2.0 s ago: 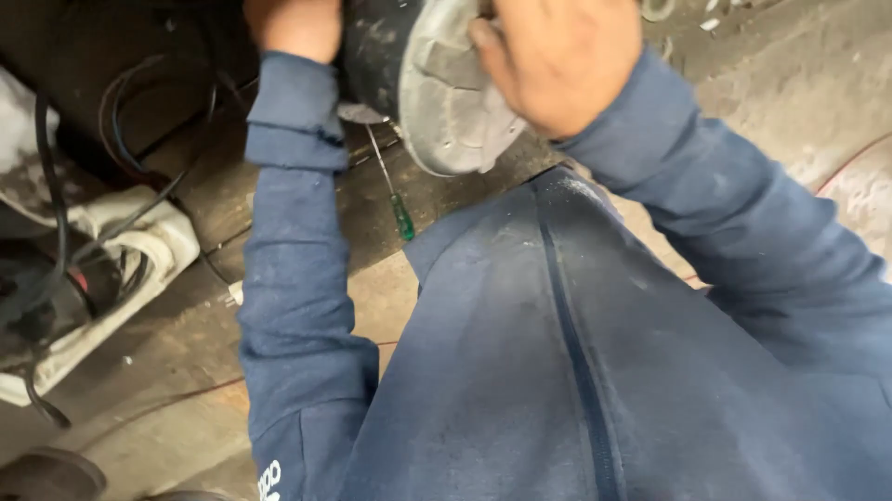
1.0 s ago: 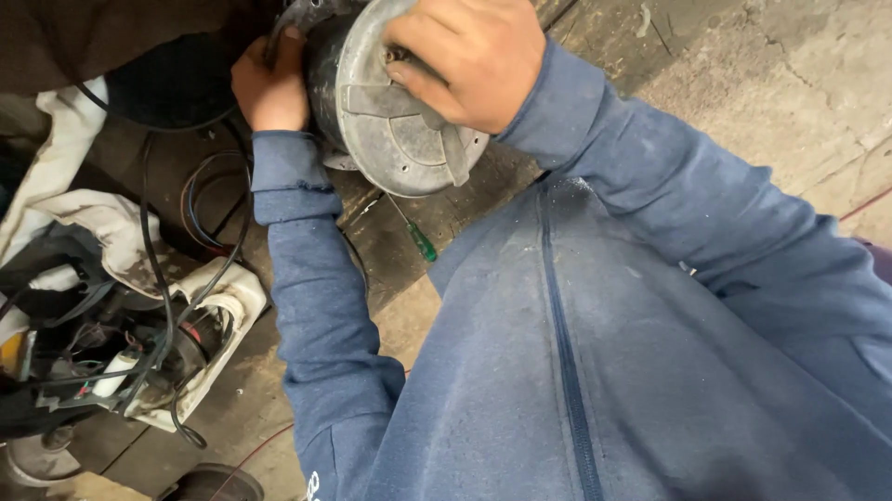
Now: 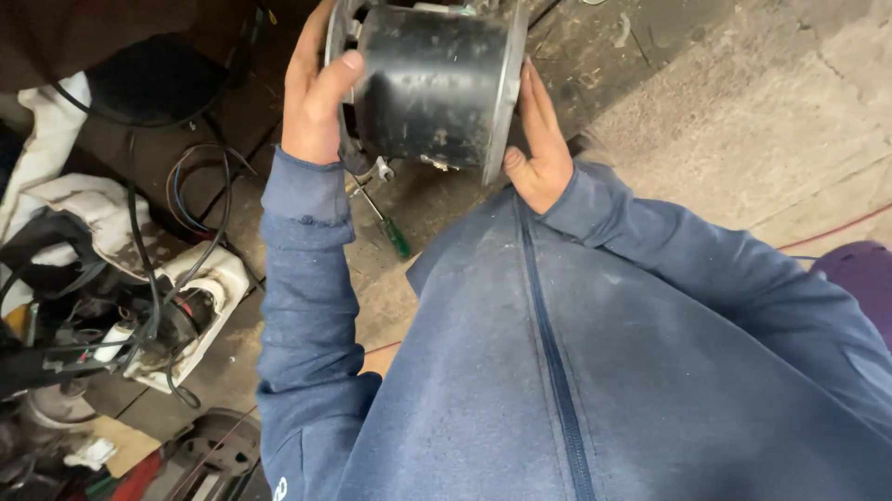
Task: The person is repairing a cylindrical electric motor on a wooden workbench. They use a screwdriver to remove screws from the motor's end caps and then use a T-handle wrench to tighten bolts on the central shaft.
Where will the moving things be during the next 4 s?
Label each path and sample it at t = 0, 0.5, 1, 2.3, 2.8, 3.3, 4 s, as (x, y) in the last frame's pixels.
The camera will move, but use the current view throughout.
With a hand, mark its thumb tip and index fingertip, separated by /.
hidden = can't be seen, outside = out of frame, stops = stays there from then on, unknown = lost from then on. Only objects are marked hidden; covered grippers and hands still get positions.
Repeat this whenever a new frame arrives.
black cylindrical electric motor: (425, 86) (435, 106) (504, 108) (540, 107) (443, 111) (499, 140) (499, 140)
left hand: (353, 61)/outside (337, 93)/(341, 31) (353, 167)/(344, 116) (395, 161)/(361, 97) (396, 164)/(341, 97) (548, 231)/(514, 201) (790, 134)/(786, 82)
right hand: (507, 156)/(528, 74) (515, 175)/(532, 105) (575, 126)/(587, 110) (574, 107)/(581, 110) (653, 73)/(657, 59) outside (846, 104)/(835, 95)

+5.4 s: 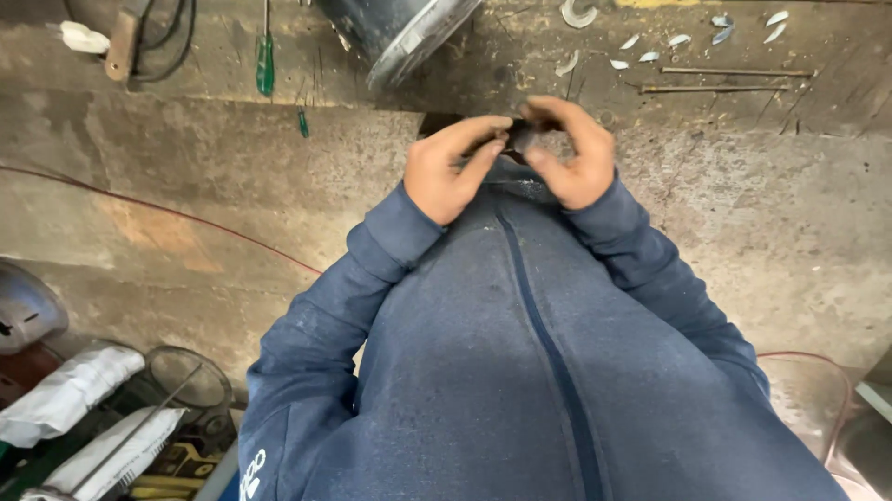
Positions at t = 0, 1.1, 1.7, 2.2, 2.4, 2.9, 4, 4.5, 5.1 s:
long thin through-bolt: (516, 134) (454, 156) (437, 115) (422, 118) (415, 109) (429, 118) hidden hidden hidden
left hand: (504, 146)/(509, 119) (382, 125)/(399, 118) (407, 95)/(433, 85) (403, 88)/(407, 107) (397, 80)/(408, 97) (416, 85)/(417, 116) (394, 126)/(403, 125) (393, 129)/(404, 127) (370, 140)/(381, 139)
right hand: (517, 158)/(523, 120) (499, 170)/(507, 172) (469, 140)/(477, 156) (443, 136)/(444, 139) (437, 114)/(438, 117) (433, 141)/(439, 132) (401, 90)/(414, 108) (410, 97)/(425, 116) (410, 92)/(410, 94)

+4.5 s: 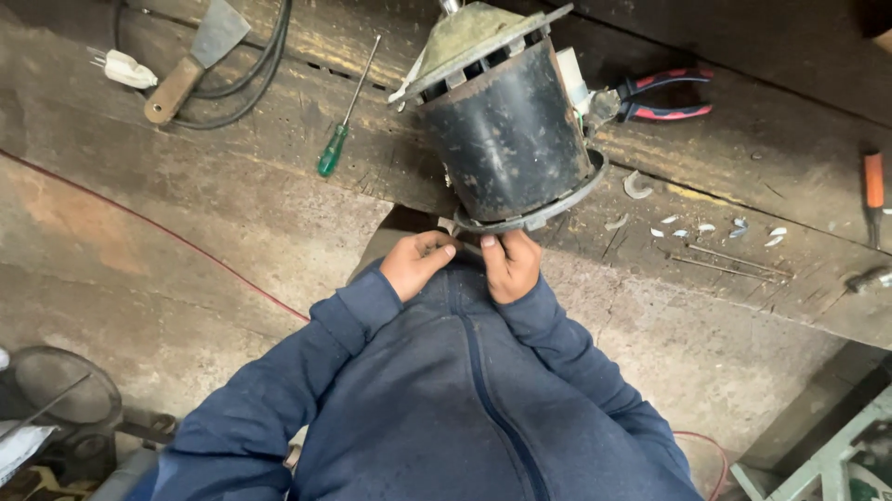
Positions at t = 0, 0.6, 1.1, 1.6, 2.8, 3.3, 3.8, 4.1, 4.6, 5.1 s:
left hand: (454, 248)/(461, 243) (427, 250)/(433, 246) (334, 107)/(340, 92) (390, 63)/(400, 52) (407, 76)/(411, 68) (409, 82)/(410, 70) (413, 76)/(407, 71) (406, 75)/(406, 69) (402, 65)/(403, 63) (404, 65)/(412, 61)
right hand: (492, 239)/(496, 253) (490, 232)/(488, 232) (498, 235)/(508, 232) (491, 245)/(491, 251) (491, 241)/(501, 245) (485, 237)/(503, 231) (494, 238)/(499, 233) (494, 237)/(498, 242) (493, 233)/(496, 240) (498, 231)/(485, 253)

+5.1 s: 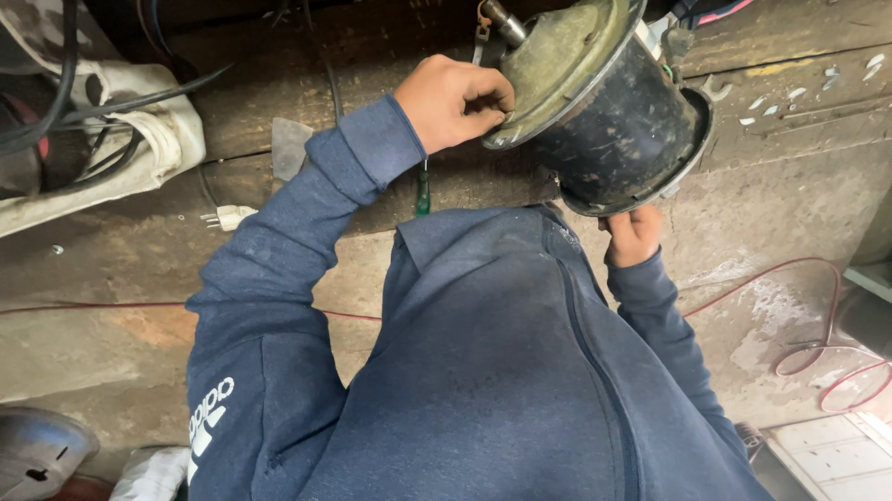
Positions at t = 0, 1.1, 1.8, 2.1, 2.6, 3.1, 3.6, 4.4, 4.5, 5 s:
left hand: (498, 115)/(507, 109) (506, 121)/(513, 109) (503, 122)/(501, 115) (550, 78)/(559, 65) (580, 51)/(582, 48) (565, 63)/(567, 59) (568, 63)/(570, 57) (573, 64)/(579, 54) (576, 68)/(583, 54) outside
right hand: (614, 202)/(604, 225) (599, 209)/(600, 215) (595, 208)/(585, 209) (640, 185)/(624, 175) (685, 164)/(666, 160) (670, 160)/(673, 151) (677, 166)/(673, 155) (668, 179)/(667, 159) (662, 184)/(666, 160) (668, 200)/(660, 186)

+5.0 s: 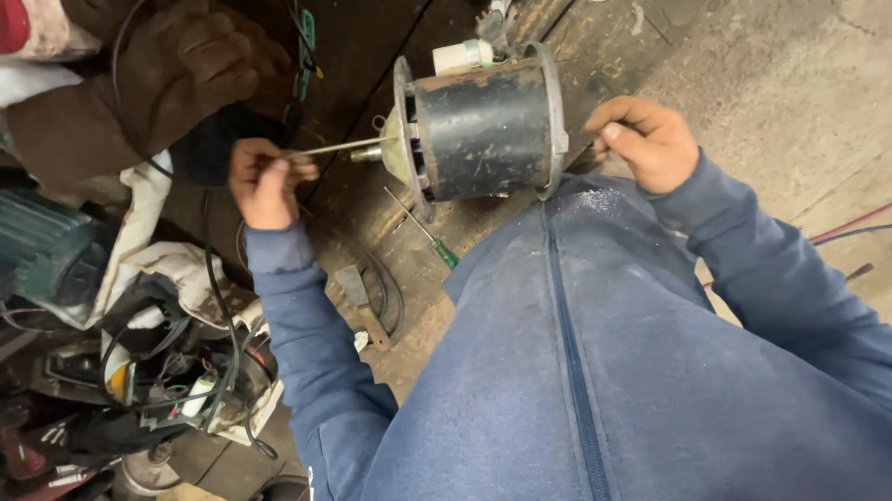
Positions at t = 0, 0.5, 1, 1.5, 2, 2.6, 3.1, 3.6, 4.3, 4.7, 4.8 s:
long thin through-bolt: (332, 147) (252, 171) (668, 162) (637, 103) (623, 101) (618, 94) hidden hidden hidden hidden hidden
left hand: (286, 159)/(278, 154) (301, 277)/(289, 265) (643, 209)/(651, 168) (707, 128)/(682, 112) (600, 98)/(597, 78) (580, 98)/(577, 74) (607, 121)/(600, 108) (606, 140)/(607, 125) (618, 169)/(620, 158) stops
right hand: (603, 129)/(590, 121) (602, 124)/(601, 115) (597, 110)/(586, 96) (703, 117)/(687, 97) (693, 99)/(675, 92) (684, 88)/(666, 99) (575, 103)/(574, 105) (566, 101)/(581, 96) (561, 84)/(574, 78) (562, 85)/(576, 85) (562, 86)/(578, 84)

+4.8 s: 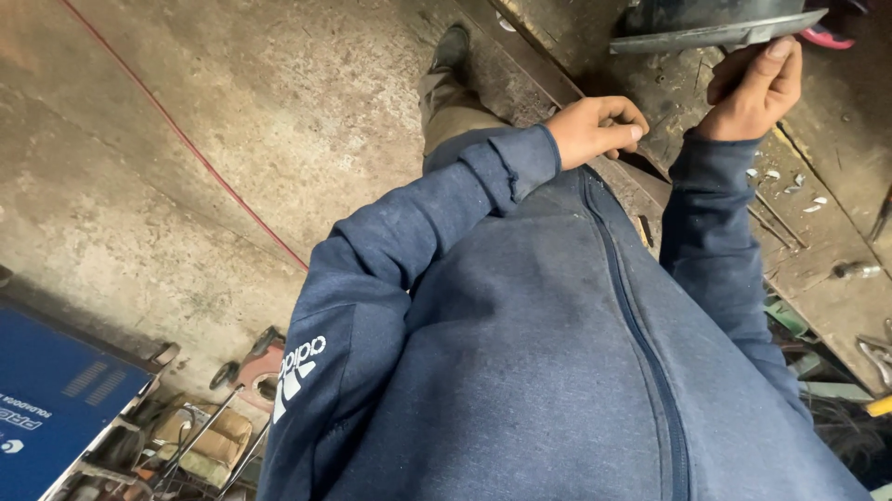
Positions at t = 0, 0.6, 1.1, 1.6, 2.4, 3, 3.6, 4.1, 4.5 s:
left hand: (640, 132)/(645, 134) (642, 130)/(645, 133) (663, 153)/(672, 151) (671, 147)/(684, 144) (700, 127)/(719, 106) (665, 132)/(676, 127) (662, 119)/(693, 94) (645, 80)/(665, 72) (649, 112)/(659, 106)
right hand: (787, 43)/(751, 70) (777, 46)/(749, 69) (756, 57)/(763, 71) (781, 52)/(766, 75) (786, 49)/(765, 76) (786, 44)/(802, 54) (722, 159)/(727, 165) (701, 176)/(694, 176) (724, 145)/(719, 142)

